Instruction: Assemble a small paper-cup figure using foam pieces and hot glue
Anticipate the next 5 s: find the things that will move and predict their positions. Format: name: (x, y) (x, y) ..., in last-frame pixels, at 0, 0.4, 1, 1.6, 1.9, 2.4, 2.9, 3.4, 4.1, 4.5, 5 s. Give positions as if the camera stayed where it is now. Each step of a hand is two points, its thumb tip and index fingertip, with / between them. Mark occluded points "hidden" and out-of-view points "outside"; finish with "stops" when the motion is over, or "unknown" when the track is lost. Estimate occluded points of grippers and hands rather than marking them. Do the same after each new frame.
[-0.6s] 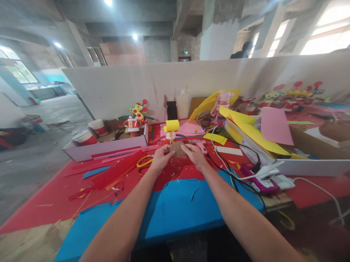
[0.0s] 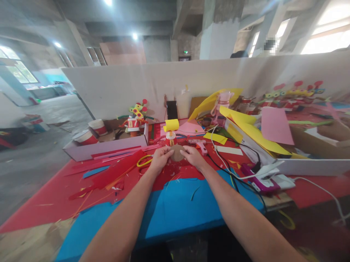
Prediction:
brown cardboard disc: (177, 153) (179, 150) (179, 160) stops
yellow foam figure head: (172, 125) (172, 125) (172, 125) (168, 127) (167, 132) (170, 138) (173, 138) (173, 138) (173, 134) stops
left hand: (176, 151)/(175, 154) (172, 150)/(174, 149) (155, 128)/(156, 130) (162, 126)/(162, 130) (164, 131)/(162, 130) (165, 137)/(166, 136) (166, 139)/(169, 137) (165, 138)/(167, 135) (171, 137)/(173, 138) (171, 137)/(171, 138) (169, 137)/(168, 135)
right hand: (179, 151)/(178, 154) (181, 150)/(178, 150) (182, 134)/(182, 134) (174, 122)/(174, 126) (173, 129)/(173, 134) (174, 134)/(176, 136) (178, 134)/(180, 132) (177, 133)/(177, 133) (181, 134)/(183, 132) (200, 145)/(203, 145) (207, 147)/(207, 145)

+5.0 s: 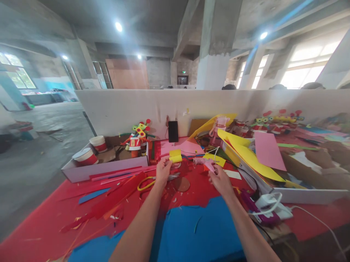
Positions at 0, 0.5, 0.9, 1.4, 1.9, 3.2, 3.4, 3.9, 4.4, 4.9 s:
pink hot glue gun: (206, 164) (200, 158) (191, 155) (185, 163) (184, 164) (189, 161) (191, 161) (192, 161) (188, 162) (184, 163)
right hand: (209, 172)/(209, 168) (200, 162)/(201, 165) (189, 162)/(190, 159) (184, 171)/(185, 165) (183, 171)/(184, 165) (190, 169)/(190, 164) (191, 168)/(191, 163) (192, 168)/(192, 163) (188, 169)/(188, 165) (184, 170)/(185, 165)

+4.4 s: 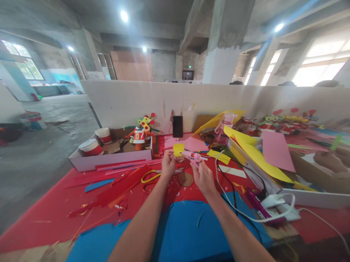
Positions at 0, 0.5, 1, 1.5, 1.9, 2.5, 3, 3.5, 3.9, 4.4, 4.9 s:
pink hot glue gun: (193, 157) (189, 158) (192, 157) (197, 156) (194, 157) (193, 157) (198, 156) (199, 156) (207, 166) (203, 164) (207, 166)
right hand: (192, 164)/(193, 160) (188, 165)/(189, 160) (191, 164)/(192, 161) (196, 163)/(198, 160) (193, 164)/(193, 160) (192, 164)/(193, 158) (197, 162)/(199, 157) (198, 163)/(200, 158) (205, 166)/(207, 172) (204, 159)/(207, 164) (184, 145)/(181, 144)

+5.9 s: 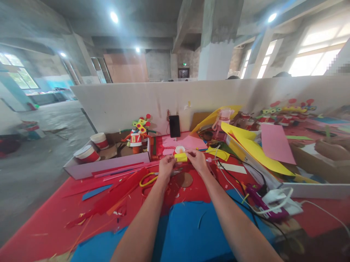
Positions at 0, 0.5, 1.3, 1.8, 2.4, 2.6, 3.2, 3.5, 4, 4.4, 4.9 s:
right hand: (187, 153)/(184, 153) (188, 153)/(185, 152) (188, 153)/(185, 153) (188, 154)/(185, 153) (189, 153)/(186, 157) (187, 155)/(184, 159) (187, 156)/(184, 160) (186, 157)/(184, 158) (186, 157)/(186, 159) (185, 155)/(186, 156) (181, 159)/(182, 161)

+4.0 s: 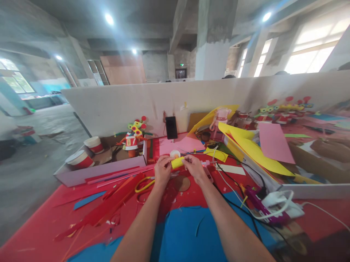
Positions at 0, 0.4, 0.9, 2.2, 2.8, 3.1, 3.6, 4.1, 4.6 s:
left hand: (169, 163)/(175, 159) (169, 163)/(175, 159) (171, 163)/(177, 160) (178, 161)/(176, 167) stops

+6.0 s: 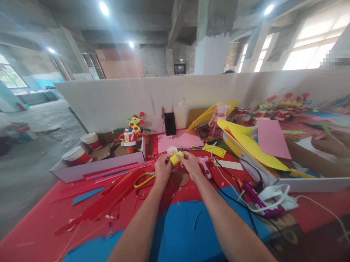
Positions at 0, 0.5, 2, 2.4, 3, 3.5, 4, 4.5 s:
yellow foam figure head: (176, 158) (176, 159) (176, 156) (177, 155) (176, 156) (176, 157) (177, 156) (167, 150)
left hand: (171, 160)/(174, 157) (170, 161)/(173, 159) (172, 156)/(173, 159) (174, 157)/(175, 160) (174, 156)/(173, 161) (173, 155)/(173, 159) (170, 159)/(172, 152) (164, 155)/(164, 155)
right hand: (177, 154)/(178, 158) (179, 152)/(180, 161) (181, 151)/(180, 157) (177, 156)/(178, 158) (179, 154)/(179, 157) (180, 153)/(179, 157) (183, 151)/(181, 155) (186, 150)/(183, 150)

